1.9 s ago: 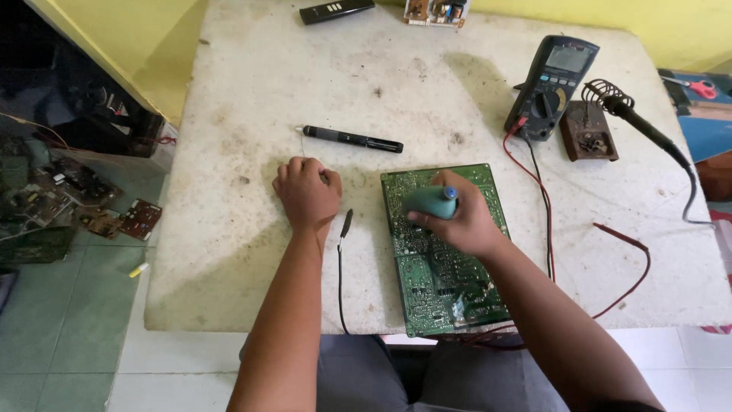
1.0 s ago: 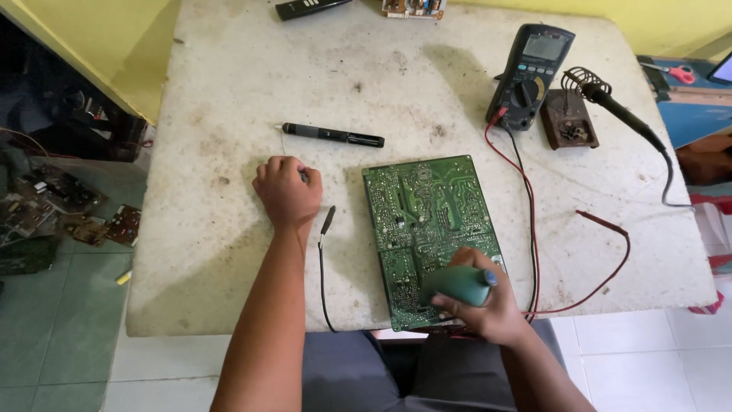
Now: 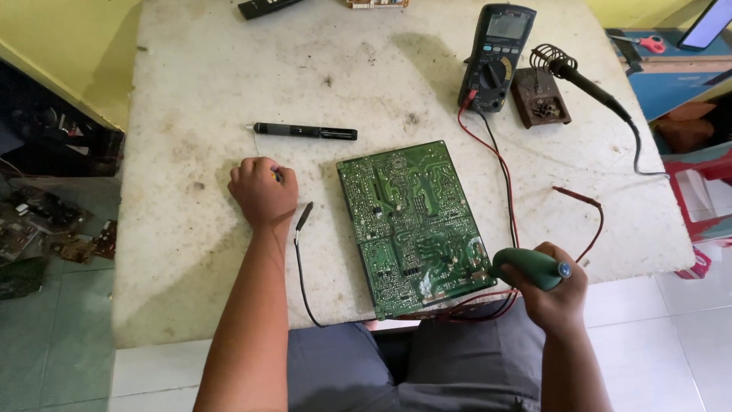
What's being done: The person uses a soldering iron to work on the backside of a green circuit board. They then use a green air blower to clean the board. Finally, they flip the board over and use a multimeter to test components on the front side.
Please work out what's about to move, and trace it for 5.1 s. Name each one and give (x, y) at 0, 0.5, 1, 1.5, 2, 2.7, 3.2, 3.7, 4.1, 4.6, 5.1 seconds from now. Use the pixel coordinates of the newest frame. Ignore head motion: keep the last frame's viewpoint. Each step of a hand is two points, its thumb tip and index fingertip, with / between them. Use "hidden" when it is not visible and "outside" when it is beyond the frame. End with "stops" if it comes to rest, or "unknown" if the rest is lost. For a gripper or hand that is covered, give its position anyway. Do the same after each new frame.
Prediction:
green rubber air blower: (528, 268) (523, 244) (485, 251) (488, 234) (444, 199) (438, 198) (430, 201) (435, 174) (418, 140) (471, 117) (483, 153)
right hand: (508, 266)/(530, 272) (496, 246)/(528, 247) (461, 256)/(487, 248) (457, 254)/(481, 213) (416, 211)/(434, 183) (418, 208)/(434, 197) (407, 215)/(428, 202) (408, 185)/(430, 169) (395, 152)/(421, 139) (441, 127)/(471, 117) (460, 165)/(483, 152)

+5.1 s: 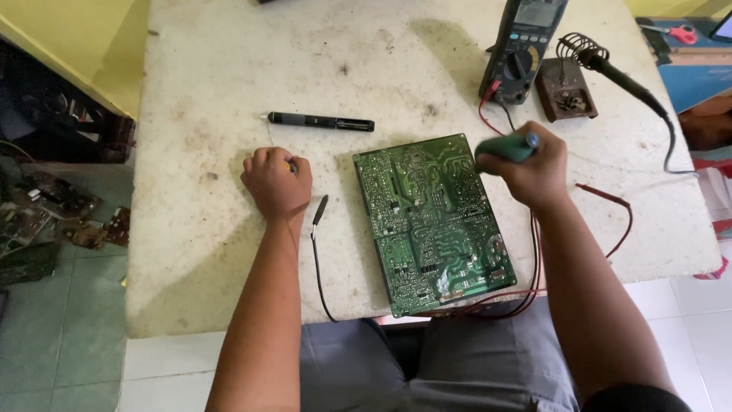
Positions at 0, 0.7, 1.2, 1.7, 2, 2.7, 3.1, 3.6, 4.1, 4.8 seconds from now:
green rubber air blower: (506, 149) (552, 211) (549, 190) (577, 260) (581, 273) (579, 299) (563, 297) (507, 299) (457, 289) (473, 247)
right hand: (481, 161)/(506, 148) (508, 217)/(531, 200) (500, 193)/(531, 177) (523, 256)/(563, 254) (550, 265)/(587, 272) (532, 301)/(567, 294) (514, 305)/(537, 281) (462, 308)/(493, 297) (408, 307)/(435, 277) (417, 255)/(448, 221)

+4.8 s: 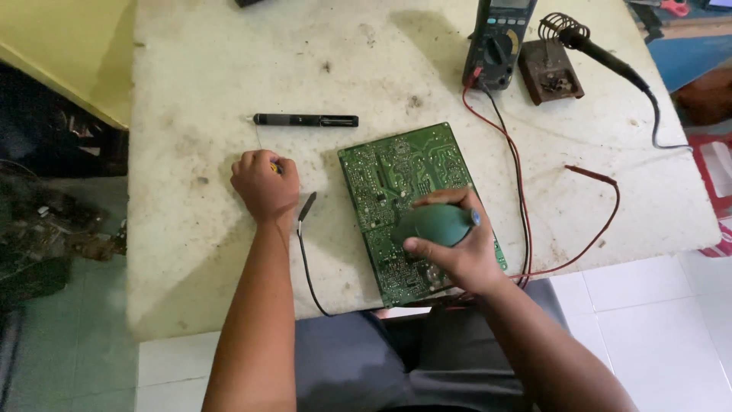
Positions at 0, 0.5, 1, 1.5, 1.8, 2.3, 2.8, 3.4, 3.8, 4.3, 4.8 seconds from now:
green and brown circuit board: (421, 213) (421, 213) (421, 213) (421, 213) (424, 213) (435, 138) (442, 122) (472, 228) (444, 235) (439, 229) (441, 201)
green rubber air blower: (436, 225) (445, 137) (520, 103) (539, 105) stops
left hand: (279, 164)/(276, 164) (279, 164)/(276, 166) (278, 162)/(277, 162) (369, 256)/(361, 225) (367, 202)/(343, 200) (378, 146)/(353, 130) (361, 167)/(352, 127) (388, 300)/(431, 259) (388, 310)/(396, 278) (388, 298)/(391, 276) (389, 290)/(397, 262)
right hand: (401, 243)/(431, 207) (414, 148)/(438, 127) (521, 130)/(544, 100) (479, 157)/(480, 154) (465, 169)/(464, 163) (500, 112)/(499, 110) (511, 116)/(515, 118) (532, 215)/(540, 199) (534, 250)/(503, 238) (515, 267)/(497, 237) (520, 253)/(506, 215)

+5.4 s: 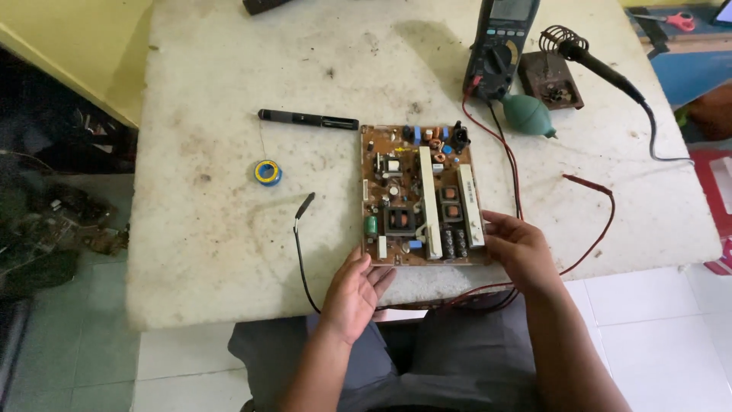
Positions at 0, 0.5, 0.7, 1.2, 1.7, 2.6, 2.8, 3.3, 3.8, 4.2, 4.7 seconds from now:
black multimeter probe: (304, 206) (304, 206) (304, 206) (306, 204) (305, 208) (341, 234) (339, 240) (341, 256) (348, 260) (350, 260) (354, 264)
red multimeter probe: (588, 183) (588, 183) (588, 183) (588, 184) (584, 192) (438, 283) (441, 281) (434, 276) (436, 276) (437, 274) (443, 273)
left hand: (367, 260)/(373, 237) (365, 279)/(373, 270) (347, 284)/(360, 282) (332, 209)/(292, 194) (309, 203)/(311, 193) (352, 233)/(350, 230) (352, 239)/(350, 238) (359, 258)/(356, 260) (365, 260)/(361, 262) (369, 259)/(365, 262) (371, 260)/(368, 262)
right hand: (486, 244)/(485, 217) (497, 245)/(497, 233) (521, 244)/(523, 226) (561, 183)/(585, 179) (594, 188)/(578, 186) (419, 296)/(425, 305) (428, 292)/(434, 302) (425, 290)/(428, 300) (425, 292)/(428, 303) (426, 290)/(427, 301) (425, 293)/(434, 304)

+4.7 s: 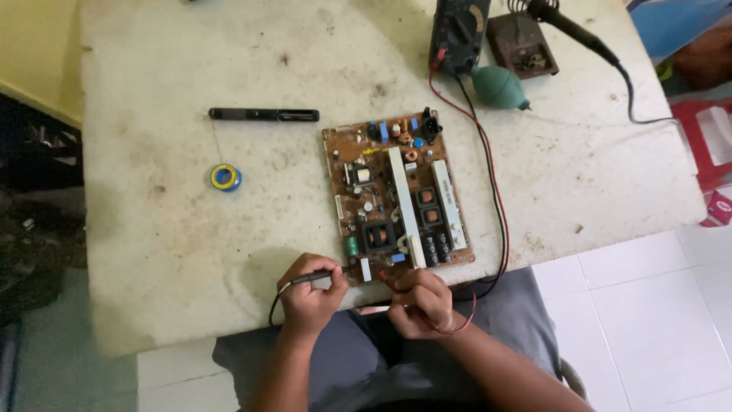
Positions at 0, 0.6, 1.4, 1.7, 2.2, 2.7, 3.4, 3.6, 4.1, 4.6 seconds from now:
red multimeter probe: (396, 287) (396, 286) (391, 283) (391, 283) (390, 284) (392, 284) (393, 284) (392, 285) (422, 289) (486, 149)
right hand: (398, 294)/(407, 304) (395, 298)/(405, 309) (391, 298)/(401, 305) (392, 298)/(400, 304) (394, 300)/(402, 304) (392, 300)/(399, 303) (393, 297)/(401, 302) (394, 296)/(401, 303) (429, 302)/(431, 308) (487, 158)/(499, 161)

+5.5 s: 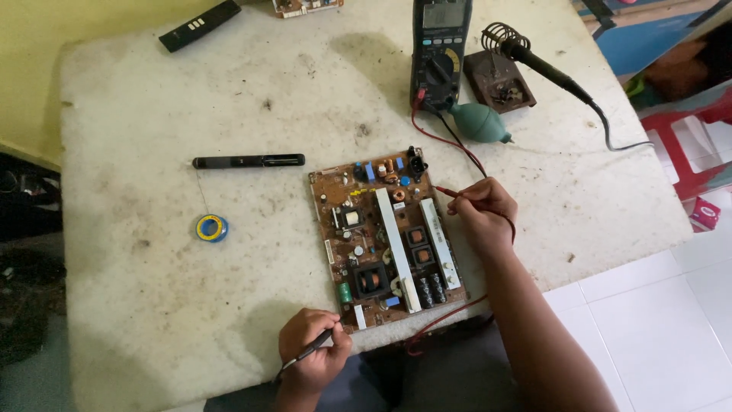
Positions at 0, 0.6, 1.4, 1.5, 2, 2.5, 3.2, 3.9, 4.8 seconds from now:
black multimeter probe: (316, 342) (316, 342) (355, 293) (380, 256) (394, 228) stops
left hand: (339, 324)/(334, 325) (339, 324)/(333, 325) (383, 275)/(377, 264) (407, 236)/(407, 237) (414, 216)/(412, 206) stops

